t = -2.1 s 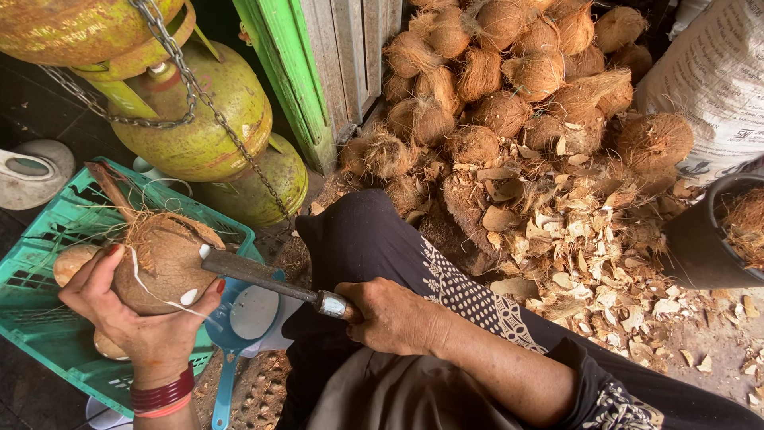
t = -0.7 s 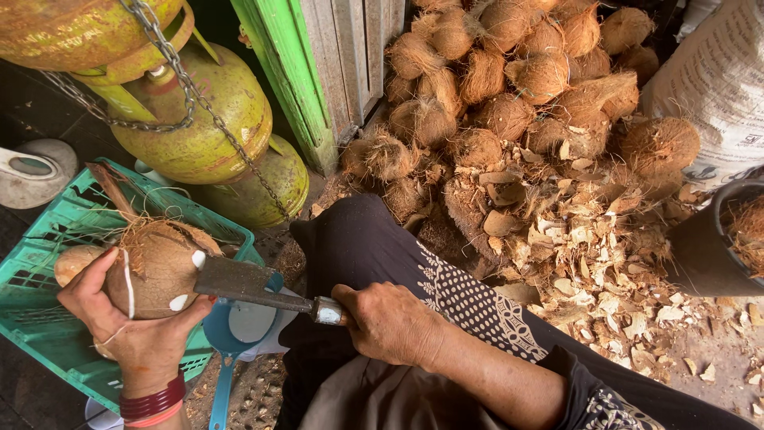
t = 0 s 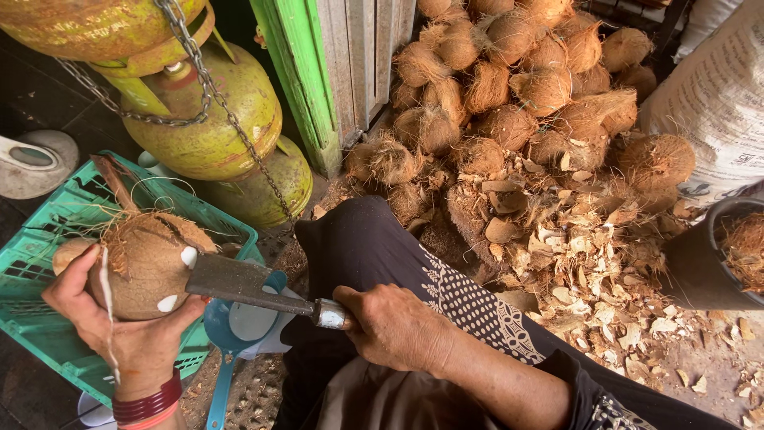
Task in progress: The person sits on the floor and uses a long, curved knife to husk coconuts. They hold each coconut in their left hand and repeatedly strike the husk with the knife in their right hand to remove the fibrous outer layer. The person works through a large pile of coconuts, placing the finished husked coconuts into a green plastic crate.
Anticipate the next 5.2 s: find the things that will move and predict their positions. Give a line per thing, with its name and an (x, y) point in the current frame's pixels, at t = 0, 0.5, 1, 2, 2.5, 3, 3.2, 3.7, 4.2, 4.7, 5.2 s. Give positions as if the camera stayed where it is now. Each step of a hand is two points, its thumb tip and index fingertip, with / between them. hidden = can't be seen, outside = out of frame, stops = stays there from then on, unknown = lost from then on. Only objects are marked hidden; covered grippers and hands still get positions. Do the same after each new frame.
long knife with metal collar: (278, 299) (289, 297) (291, 293) (456, 225) (508, 239) (489, 233) (489, 236) (486, 250) (492, 234) (481, 240) (505, 226)
smooth brown coconut with white nicks: (143, 268) (164, 266) (185, 261) (264, 177) (462, 215) (453, 216) (453, 224) (457, 223) (459, 217) stops
left hand: (211, 286)/(102, 255) (221, 281)/(126, 257) (231, 279)/(152, 248) (282, 182)/(253, 150) (469, 237)/(468, 193) (459, 245)/(458, 194) (463, 247)/(460, 197) (458, 243)/(463, 197) (466, 242)/(460, 194) stops
right hand: (345, 326)/(342, 312) (351, 333)/(348, 323) (344, 349)/(349, 332) (455, 263)/(452, 263) (495, 285)/(498, 285) (479, 281)/(481, 278) (482, 280)/(481, 276) (479, 285)/(475, 286) (481, 274)/(483, 271) (472, 286)/(474, 286) (485, 279)/(488, 273)

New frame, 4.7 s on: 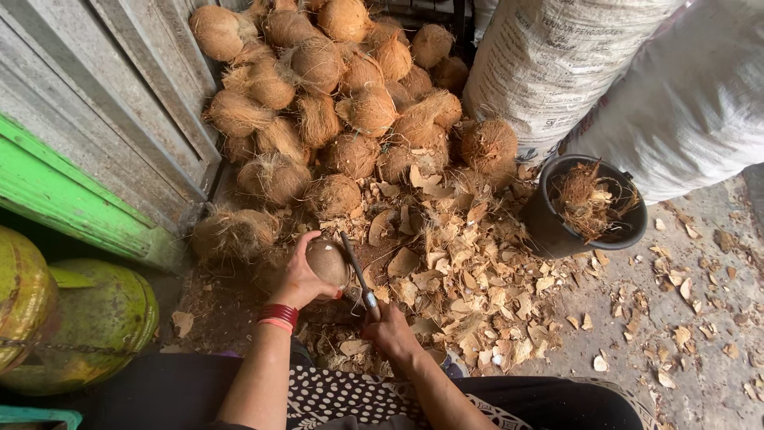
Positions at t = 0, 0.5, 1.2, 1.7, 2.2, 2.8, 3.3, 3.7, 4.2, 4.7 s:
long knife with metal collar: (361, 277) (374, 259) (358, 280) (380, 273) (368, 280) (351, 274) (352, 269) (380, 275) (363, 276) (354, 280)
left hand: (337, 293)/(318, 237) (343, 290)/(318, 237) (334, 292)/(327, 240) (335, 292)/(331, 241) (337, 288)/(321, 240) (357, 287)/(325, 236) (349, 286)/(321, 231) (341, 300)/(325, 243) (332, 284)/(311, 233) (343, 289)/(328, 242)
right hand: (367, 330)/(369, 328) (373, 322)/(372, 316) (365, 328)/(367, 324) (373, 320)/(376, 317) (367, 321)/(364, 323) (374, 323)/(370, 319) (370, 328)/(372, 325) (382, 314)/(378, 322) (366, 334)/(370, 327) (362, 325)/(368, 324)

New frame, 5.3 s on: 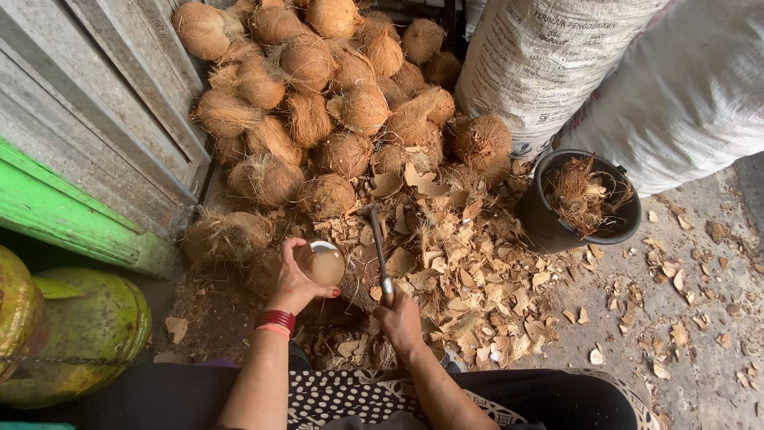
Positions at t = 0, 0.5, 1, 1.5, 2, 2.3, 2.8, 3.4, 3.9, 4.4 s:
long knife with metal collar: (382, 263) (398, 271) (395, 270) (400, 264) (398, 263) (402, 263) (384, 263) (361, 281) stops
smooth brown coconut with white nicks: (321, 265) (315, 273) (326, 279) (299, 273) outside outside (140, 257) (319, 274) (320, 280) (273, 253)
left hand: (337, 291)/(301, 242) (341, 281)/(294, 252) (341, 307)/(326, 253) (327, 306)/(270, 252) outside outside (156, 278)/(107, 231) (317, 254)/(293, 266) (321, 264)/(298, 264) (226, 257)/(258, 231)
right hand: (384, 314)/(383, 310) (383, 319)/(385, 316) (380, 317)/(383, 315) (390, 310)/(391, 307) (391, 310)/(391, 306) (395, 308)/(393, 307) (381, 314)/(381, 310) (363, 334)/(367, 326) (369, 330)/(367, 328) (378, 317)/(377, 328)

